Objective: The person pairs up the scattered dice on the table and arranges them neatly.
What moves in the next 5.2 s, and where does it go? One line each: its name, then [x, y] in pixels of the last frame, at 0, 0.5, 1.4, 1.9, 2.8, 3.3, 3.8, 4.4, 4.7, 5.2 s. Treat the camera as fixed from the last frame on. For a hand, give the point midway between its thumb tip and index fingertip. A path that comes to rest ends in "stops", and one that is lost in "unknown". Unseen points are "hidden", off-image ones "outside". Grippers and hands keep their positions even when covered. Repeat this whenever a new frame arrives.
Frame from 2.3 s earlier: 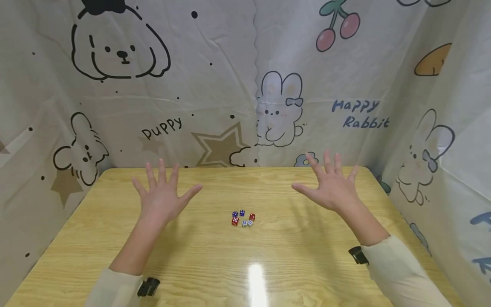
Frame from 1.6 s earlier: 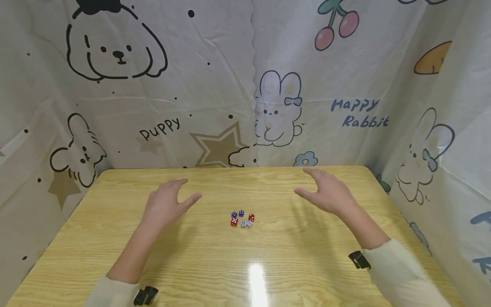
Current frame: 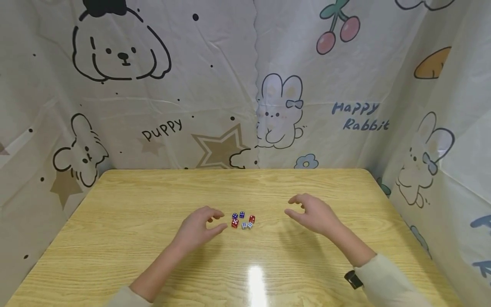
white die with blue pips: [245, 226] [245, 226] [245, 226] [245, 226] [245, 225] [241, 231] [241, 238] [244, 241] stops
left hand: [226, 219] [233, 225] [244, 228] [244, 225] [244, 225] [242, 231] [242, 237] [245, 239] stops
right hand: [286, 206] [283, 210] [278, 219] [277, 222] [277, 224] [274, 226] [273, 230] [267, 234] [261, 237] [256, 240]

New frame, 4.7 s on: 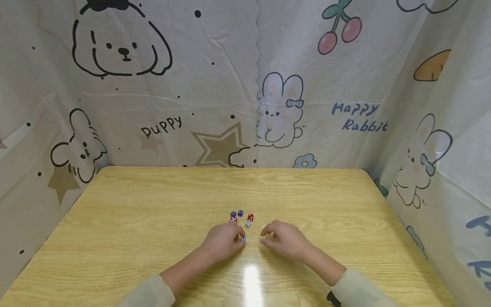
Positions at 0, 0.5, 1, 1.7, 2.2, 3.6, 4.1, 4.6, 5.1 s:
right hand: [260, 235] [255, 238] [252, 238] [249, 238] [248, 239] [253, 225] [251, 222] stops

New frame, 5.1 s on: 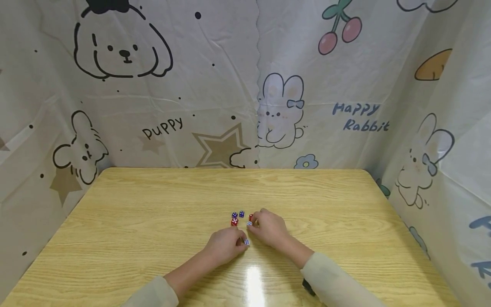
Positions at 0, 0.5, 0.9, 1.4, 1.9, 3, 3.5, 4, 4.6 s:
white die with blue pips: [249, 224] [251, 226] [253, 229] [253, 234] [254, 238] [252, 242] stops
right hand: [249, 224] [252, 226] [253, 228] [254, 233] [254, 237] [253, 240] stops

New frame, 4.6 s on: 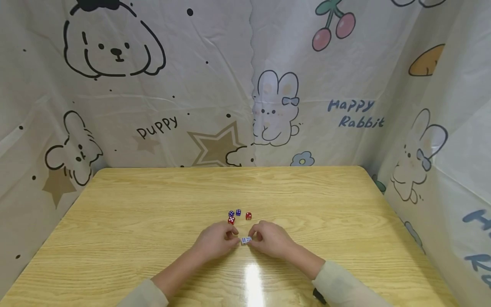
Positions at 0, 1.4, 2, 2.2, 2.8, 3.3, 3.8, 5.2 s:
left hand: [238, 236] [230, 222] [232, 222] [231, 222] [231, 221] [231, 221] [232, 223] [236, 229]

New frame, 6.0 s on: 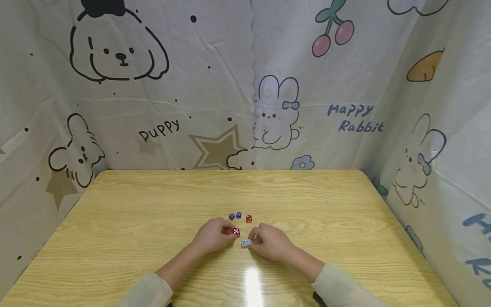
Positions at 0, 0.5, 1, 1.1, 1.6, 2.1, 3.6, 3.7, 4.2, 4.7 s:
right hand: [249, 241] [249, 242] [249, 241] [249, 242] [250, 239] [255, 228] [252, 218] stops

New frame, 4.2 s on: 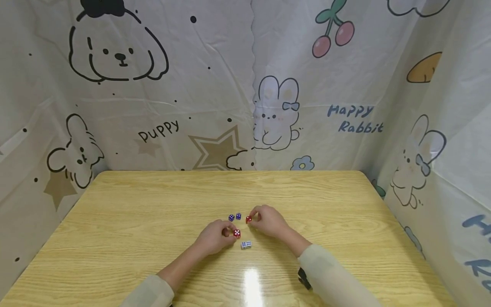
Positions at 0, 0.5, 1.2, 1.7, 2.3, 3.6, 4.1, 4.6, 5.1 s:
red die with white pips: [249, 219] [249, 219] [250, 221] [249, 223] [248, 226] [245, 229] stops
right hand: [249, 219] [250, 219] [251, 220] [249, 222] [249, 225] [245, 229] stops

